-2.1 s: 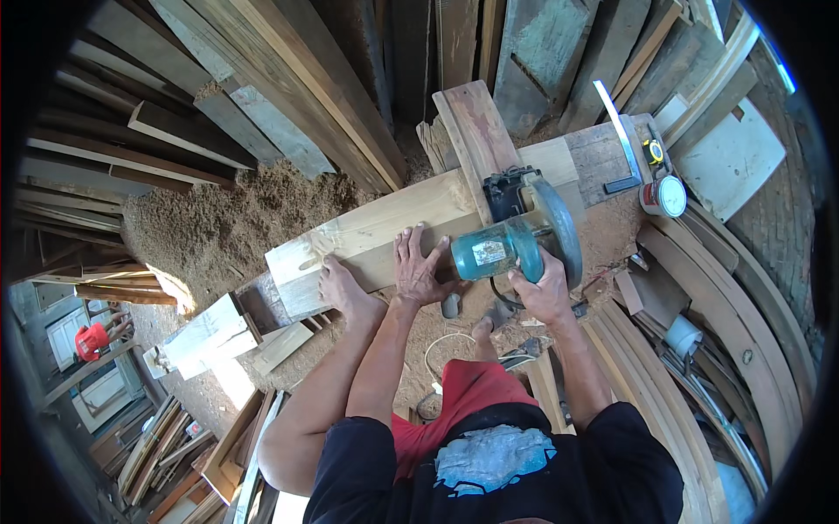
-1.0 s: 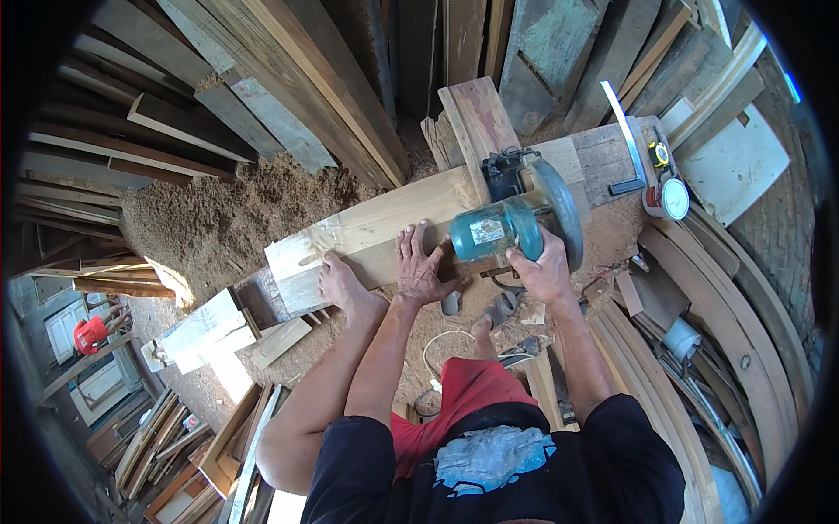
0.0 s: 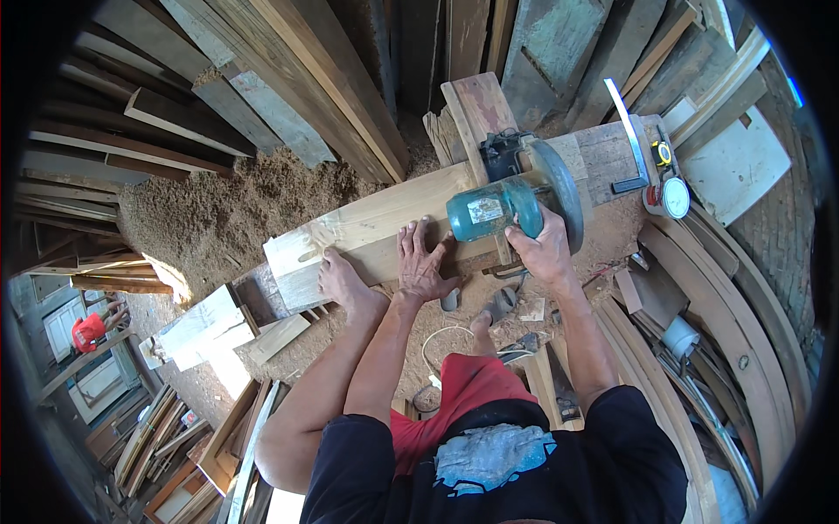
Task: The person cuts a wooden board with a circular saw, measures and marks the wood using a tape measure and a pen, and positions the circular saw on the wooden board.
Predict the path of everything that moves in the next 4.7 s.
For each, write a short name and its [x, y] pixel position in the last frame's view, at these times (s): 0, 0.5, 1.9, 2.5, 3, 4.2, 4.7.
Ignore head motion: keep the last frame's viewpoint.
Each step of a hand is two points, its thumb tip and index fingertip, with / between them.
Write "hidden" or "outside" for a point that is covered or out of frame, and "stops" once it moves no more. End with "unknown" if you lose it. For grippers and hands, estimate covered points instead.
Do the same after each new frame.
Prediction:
teal circular saw: [516, 199] [515, 193] [520, 195] [510, 187] [509, 210] [569, 332] [574, 312]
wide two-tone wooden board: [380, 231] [382, 232] [393, 252] [403, 266] [383, 280] [404, 269] [426, 255]
left hand: [456, 282]/[450, 235] [459, 282]/[452, 235] [468, 299]/[462, 252] [459, 311]/[456, 267] [444, 320]/[440, 276] [424, 306]/[437, 250] [422, 302]/[440, 255]
right hand: [513, 228]/[513, 218] [511, 221]/[517, 215] [516, 226]/[515, 211] [500, 215]/[504, 199] [500, 236]/[505, 219] [567, 344]/[572, 338] [570, 316]/[572, 312]

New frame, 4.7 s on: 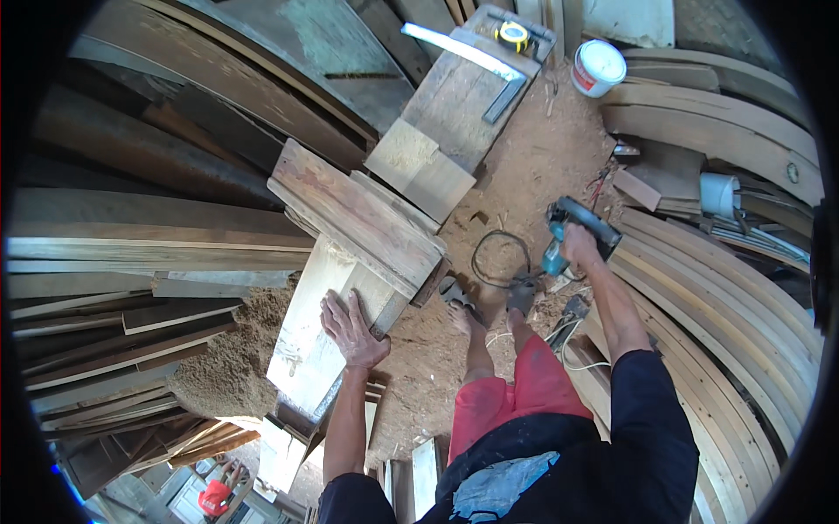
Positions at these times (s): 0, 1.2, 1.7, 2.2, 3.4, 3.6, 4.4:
teal circular saw: [574, 236] [547, 225] stops
wide two-tone wooden board: [338, 299] [334, 280] [336, 300] [322, 313] [319, 321] [319, 321] [338, 304]
short wooden offcut: [421, 170] [421, 170] [421, 170] [448, 166] [418, 303] [424, 304] [569, 231]
left hand: [378, 336]/[349, 292] [383, 340]/[357, 302] [387, 336]/[373, 294] [391, 330]/[378, 282] [359, 284]/[389, 253] [363, 278]/[402, 247] [358, 283]/[329, 274]
right hand: [568, 245]/[569, 238] [535, 260]/[536, 258] [471, 178]/[495, 158] [508, 181]/[493, 176] [438, 359]/[444, 309] [450, 367]/[453, 321] [571, 260]/[569, 241]

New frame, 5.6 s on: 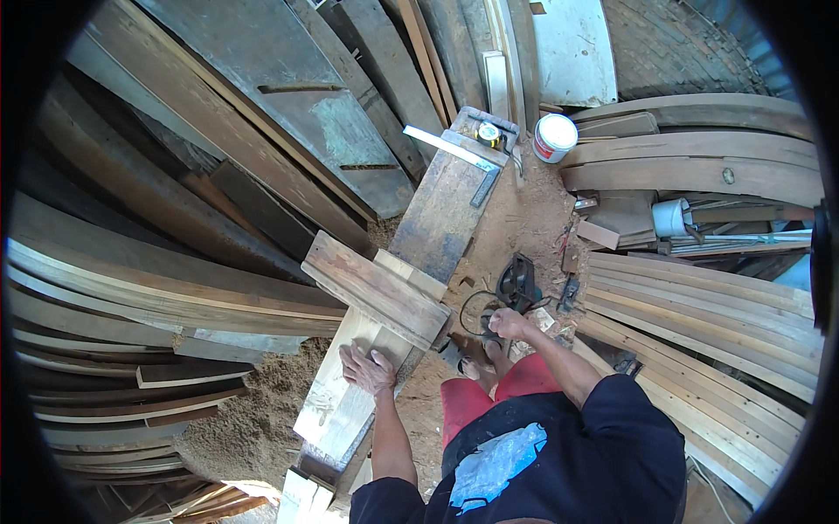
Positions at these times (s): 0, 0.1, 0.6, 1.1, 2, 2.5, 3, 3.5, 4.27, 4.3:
reddish wooden saw guide: [376, 290] [376, 290] [376, 290] [376, 290] [379, 288] [376, 288] [421, 212] [429, 201] stops
right hand: [492, 325]/[495, 327] [502, 316]/[505, 318] [490, 320]/[494, 321] [492, 335]/[495, 339] [449, 319]/[464, 305] [435, 326]/[440, 314] [496, 215]/[488, 205] [501, 216]/[500, 221] [491, 140]/[499, 116] [491, 139]/[499, 115]

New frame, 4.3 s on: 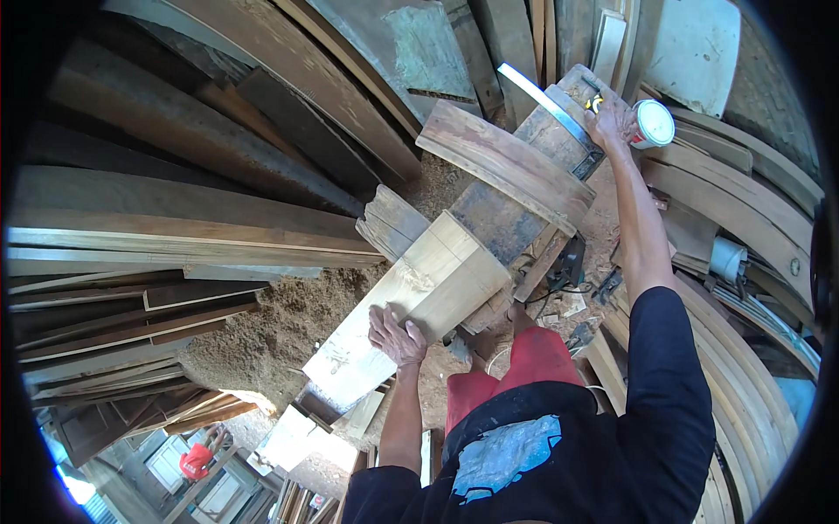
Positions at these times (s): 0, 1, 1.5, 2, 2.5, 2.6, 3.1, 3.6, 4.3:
wide two-tone wooden board: [409, 308] [406, 299] [386, 310] [243, 382] [217, 456] [213, 504] [205, 523] [188, 521] [195, 474]
yellow tape measure: [596, 103] [455, 346] [436, 360] [298, 418] [252, 406] [262, 423] outside outside [231, 461]
left hand: [410, 323]/[385, 307] [393, 304]/[362, 276] [354, 331]/[352, 298] [292, 410]/[271, 388] [173, 499]/[158, 486] [171, 500]/[161, 490] [183, 519]/[178, 514] outside/[190, 512] [158, 473]/[148, 472]
right hand: [588, 112]/[605, 89] [442, 331]/[448, 325] [428, 329]/[428, 312] [280, 408]/[275, 363] [247, 402]/[238, 367] [248, 412]/[233, 370] outside outside [236, 460]/[211, 429]

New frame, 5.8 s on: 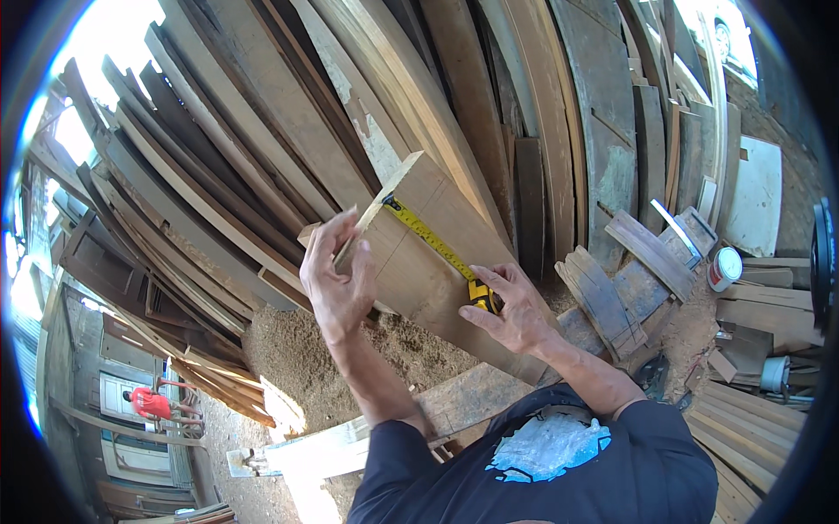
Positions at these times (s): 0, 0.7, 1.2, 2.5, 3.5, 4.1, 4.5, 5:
wide two-tone wooden board: [426, 269] [417, 267] [414, 269] [466, 319] [526, 254] [624, 236] [626, 238] [596, 228]
yellow tape measure: [482, 296] [464, 292] [461, 292] [646, 298] stops
metal try square: [679, 232] [679, 232] [679, 232] [685, 232] [697, 204] [606, 111] [588, 116] [634, 102]
left hand: [347, 241]/[343, 216] [366, 196]/[354, 207] [359, 205]/[349, 215] [355, 319]/[333, 296] [482, 281]/[411, 258] [623, 256]/[575, 186] [633, 262]/[594, 187] [579, 238]/[519, 189]
right hand: [465, 316]/[477, 270] [447, 309]/[455, 268] [448, 309]/[454, 270] [688, 261]/[704, 268] [703, 228]/[704, 231] [652, 162]/[651, 160] [651, 157]/[640, 148] [688, 146]/[682, 160]

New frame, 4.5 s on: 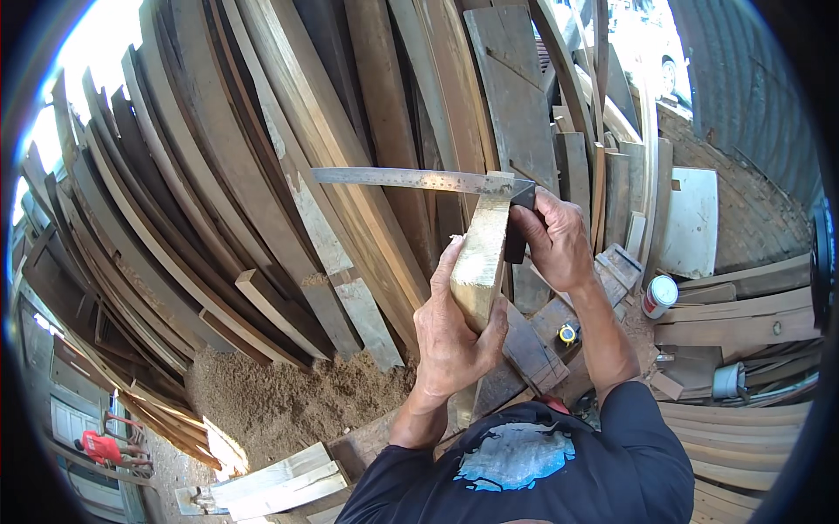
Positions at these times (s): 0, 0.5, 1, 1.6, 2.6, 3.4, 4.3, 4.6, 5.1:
wide two-tone wooden board: [478, 282] [458, 276] [376, 345] [425, 312] [375, 388] [413, 415] [408, 410] stops
metal try square: [439, 181] [507, 154] [597, 280] [593, 265] stops
pale cracked wooden board: [282, 485] [282, 485] [282, 485] [282, 485] [282, 485] [282, 485] [270, 495] [275, 498] [362, 467]
left hand: [498, 302]/[451, 240] [445, 284]/[397, 245] [334, 359]/[313, 344] [410, 336]/[383, 336] [376, 413]/[383, 416] [441, 447]/[439, 453] [343, 483]/[350, 481] [365, 493]/[374, 483] [335, 492]/[346, 481]
right hand: [516, 207]/[510, 199] [579, 188]/[576, 202] [613, 294]/[610, 299] [601, 289]/[604, 283] [377, 384]/[393, 362] [440, 419]/[427, 389] [375, 448]/[382, 431] [357, 454]/[371, 445] [481, 417]/[499, 412]

